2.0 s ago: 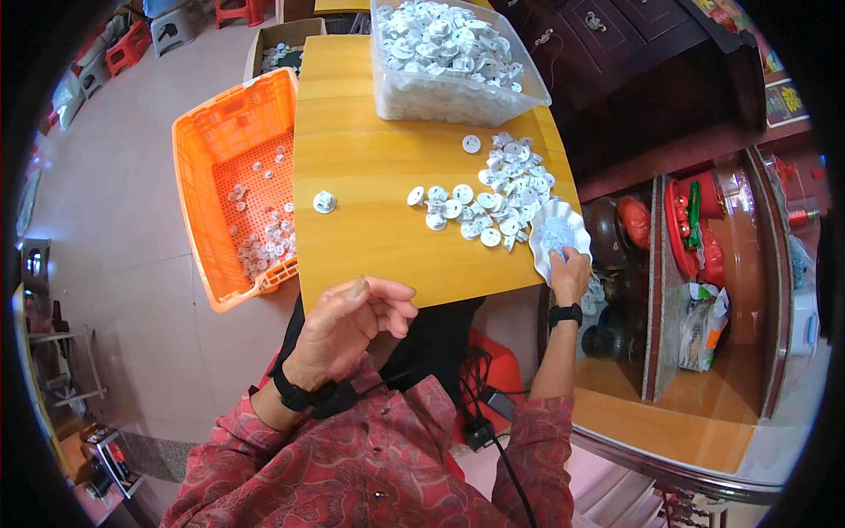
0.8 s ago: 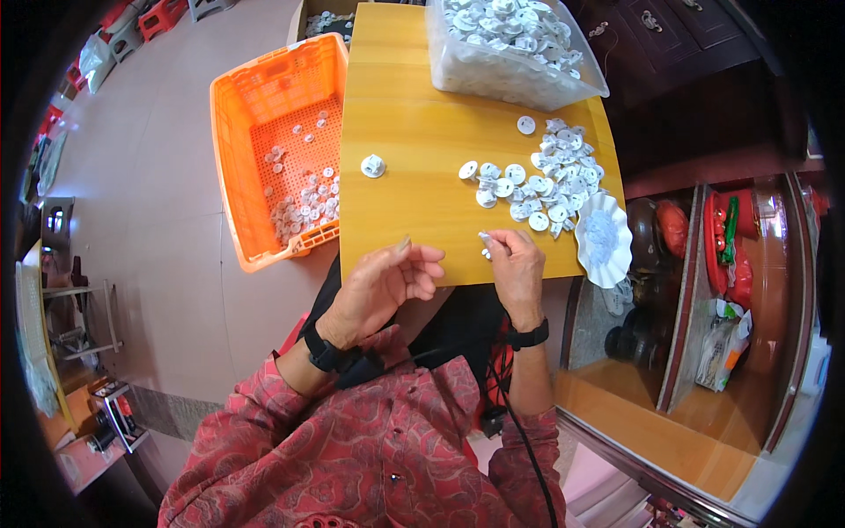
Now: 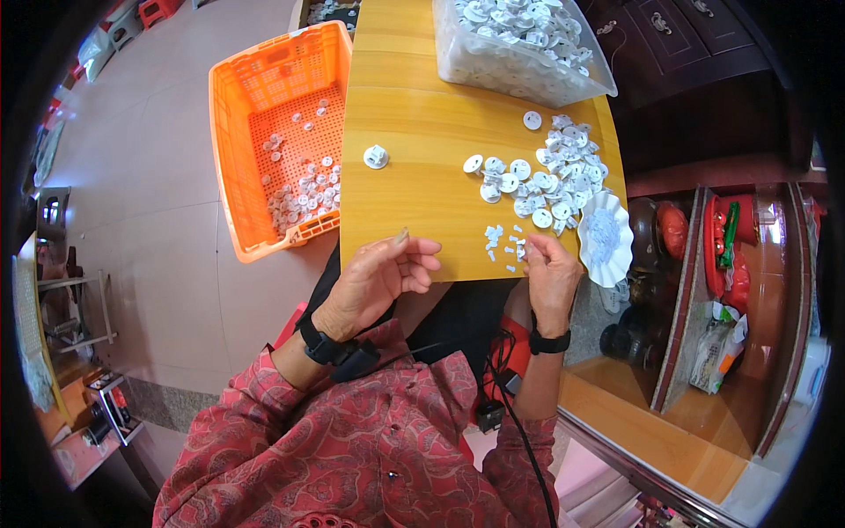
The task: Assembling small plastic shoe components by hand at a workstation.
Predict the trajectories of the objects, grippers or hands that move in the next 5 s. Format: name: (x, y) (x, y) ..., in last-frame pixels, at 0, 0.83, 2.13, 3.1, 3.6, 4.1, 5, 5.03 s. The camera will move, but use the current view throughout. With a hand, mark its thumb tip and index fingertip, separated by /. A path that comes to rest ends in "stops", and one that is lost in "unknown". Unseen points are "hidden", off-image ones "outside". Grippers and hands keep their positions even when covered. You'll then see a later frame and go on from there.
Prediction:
round white plastic disc: (473, 164) (473, 164) (422, 260) (423, 263) (423, 264) (421, 263) (431, 259) (432, 260)
small translucent plastic pin: hidden hidden hidden hidden (509, 269) (509, 269) (444, 274) (442, 273)
left hand: (396, 230)/(433, 248) (388, 223)/(425, 238) (410, 256)/(427, 247) stops
right hand: (531, 246)/(531, 238) (535, 231)/(534, 224) (471, 283)/(476, 267) (500, 265)/(500, 250) (501, 287)/(504, 271) (513, 288)/(519, 272) (453, 282)/(455, 267) (451, 281)/(454, 265)

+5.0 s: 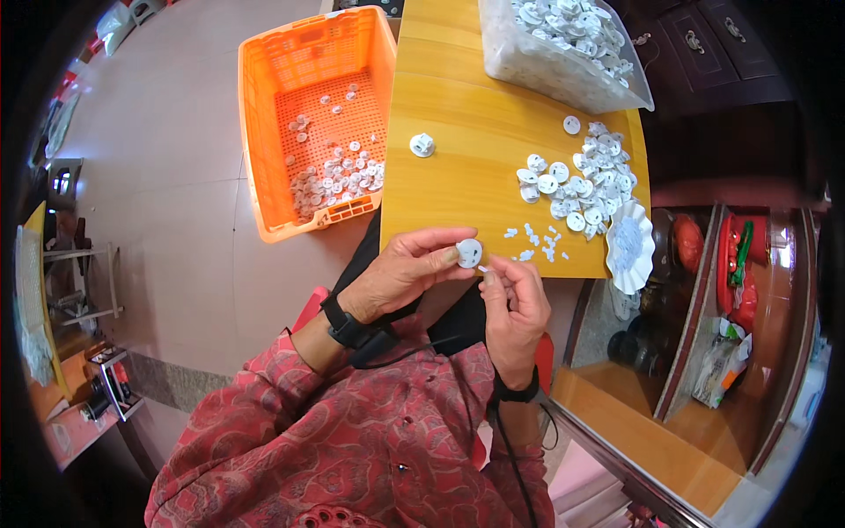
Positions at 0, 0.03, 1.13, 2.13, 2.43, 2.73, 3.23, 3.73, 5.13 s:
round white plastic disc: (469, 252) (470, 253) (469, 258) (465, 261) (463, 262) (462, 260) (409, 201) hidden hidden
left hand: (449, 250)/(469, 233) (450, 252)/(472, 235) (457, 274)/(470, 244) (459, 276)/(469, 249) (460, 278)/(471, 253) (458, 277)/(468, 251) (408, 213)/(410, 189) (316, 164)/(316, 163) (494, 208)/(493, 201)
right hand: (491, 277)/(494, 262) (489, 276)/(493, 260) (480, 269)/(496, 258) (478, 268)/(489, 257) (474, 269)/(485, 261) (472, 265)/(484, 259) (498, 261)/(504, 260) (519, 275)/(523, 265) (490, 279)/(496, 268)

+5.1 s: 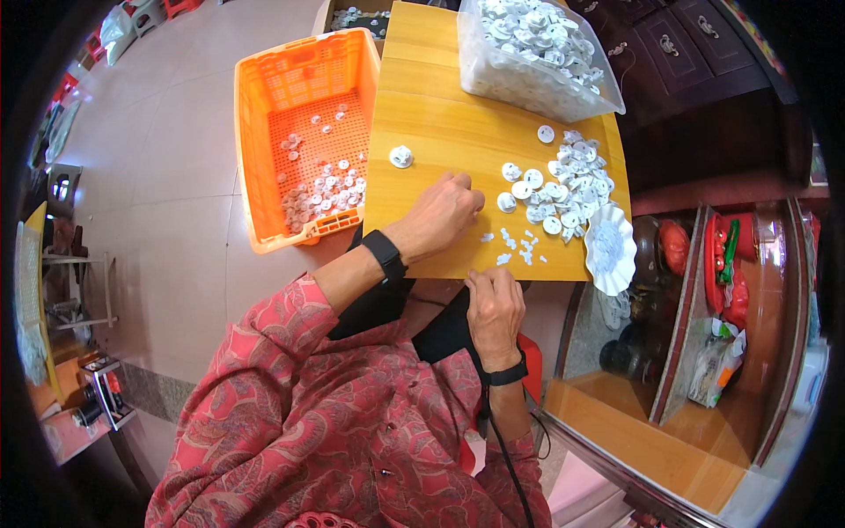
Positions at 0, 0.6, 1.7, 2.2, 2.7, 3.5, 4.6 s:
round white plastic disc: hidden (443, 253) (439, 260) (440, 265) (436, 268) (392, 225) hidden
small translucent plastic pin: hidden (469, 262) (453, 269) hidden hidden hidden hidden
left hand: (473, 215)/(472, 208) (438, 266)/(445, 240) (433, 275)/(441, 249) (434, 283)/(441, 251) (435, 283)/(439, 257) (392, 238)/(392, 214) (418, 264)/(426, 237)
right hand: (471, 284)/(477, 273) (472, 269)/(478, 262) (459, 274)/(463, 276) (455, 267)/(457, 270) (447, 276)/(450, 276) (481, 252)/(482, 250) (444, 268)/(436, 254)

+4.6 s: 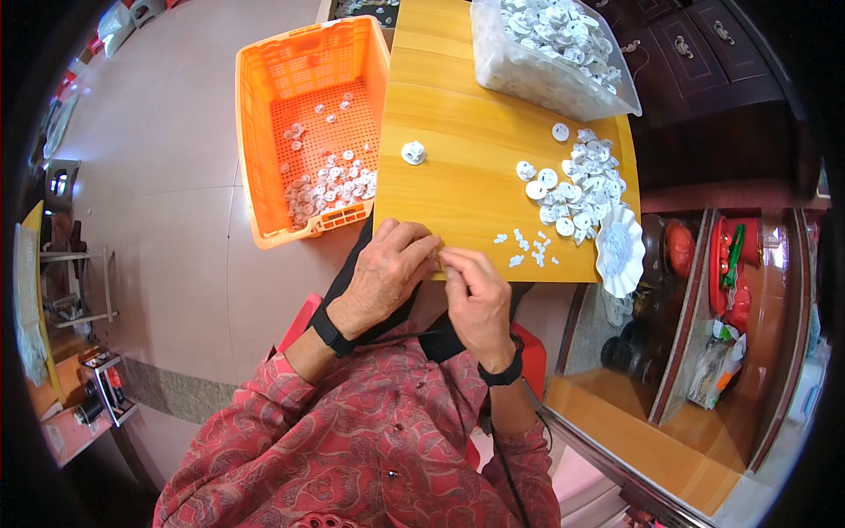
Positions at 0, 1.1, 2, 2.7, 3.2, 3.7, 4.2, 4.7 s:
round white plastic disc: hidden (428, 255) (441, 253) (447, 254) stops
small translucent plastic pin: (554, 260) hidden (449, 264) (453, 258) (453, 261) (448, 263) hidden hidden
left hand: (428, 265)/(437, 238) (418, 247)/(431, 238) (418, 251)/(435, 237) (424, 255)/(440, 239) (426, 257)/(438, 238) stops
right hand: (455, 270)/(447, 255) (543, 283)/(549, 281) (457, 268)/(464, 267) (458, 264)/(459, 265) (453, 267)/(458, 269) stops

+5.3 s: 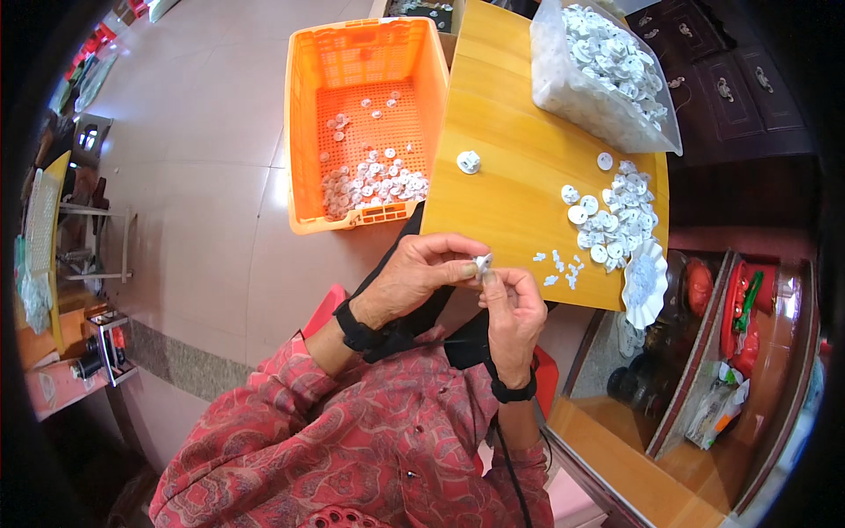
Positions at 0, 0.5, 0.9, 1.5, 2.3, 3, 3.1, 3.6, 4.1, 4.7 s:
round white plastic disc: (483, 264) (361, 169) hidden hidden hidden hidden hidden hidden hidden hidden
round white plastic disc: (598, 253) (598, 253) (596, 255) (485, 288) (481, 280) (476, 279) (476, 278) (475, 277) (476, 275) (487, 285)
left hand: (470, 266)/(482, 249) (355, 174)/(360, 168) (428, 221)/(443, 214) (476, 284)/(491, 272) (472, 279)/(487, 269) (468, 284)/(482, 267) (468, 285)/(483, 266) (469, 281)/(483, 265) (466, 275)/(482, 258) (472, 289)/(490, 261)
right hand: (490, 274)/(490, 276) (554, 265)/(559, 254) (594, 262)/(600, 257) (497, 301)/(504, 293) (551, 291)/(554, 276) (552, 286)/(550, 266) (544, 285)/(541, 265) (533, 291)/(536, 268) (507, 298)/(510, 285) (500, 298)/(500, 289)

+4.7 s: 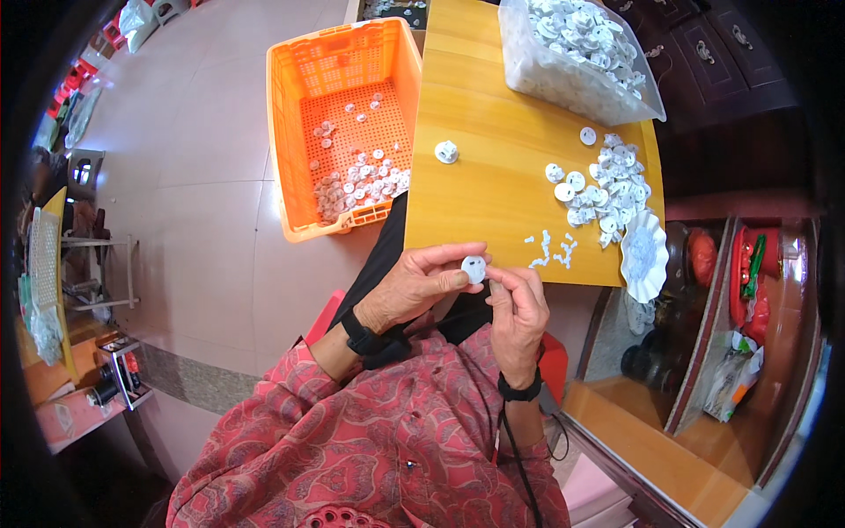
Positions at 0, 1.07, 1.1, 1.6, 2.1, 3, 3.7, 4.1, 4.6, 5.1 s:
round white plastic disc: (474, 269) (479, 275) (478, 275) (475, 274) (475, 274) (359, 181) hidden hidden hidden hidden
round white plastic disc: (564, 191) (564, 191) (564, 191) (564, 191) (564, 191) (564, 191) (516, 221) (461, 261) stops
small translucent plastic pin: (529, 239) (529, 239) (529, 239) (529, 239) (529, 239) (529, 239) (529, 239) (529, 239) (523, 246) (502, 265)
left hand: (464, 276)/(480, 247) (470, 286)/(485, 257) (471, 286)/(485, 258) (472, 287)/(482, 258) (473, 288)/(483, 259) (349, 178)/(362, 173) (431, 231)/(451, 231) (451, 254)/(468, 240) stops
right hand: (493, 283)/(492, 274) (490, 287)/(502, 276) (489, 287)/(502, 276) (484, 284)/(496, 279) (486, 285)/(497, 280) (561, 223)/(564, 209) (531, 229)/(533, 224) (485, 268)/(488, 258) (490, 277)/(526, 248) (497, 280)/(513, 259)

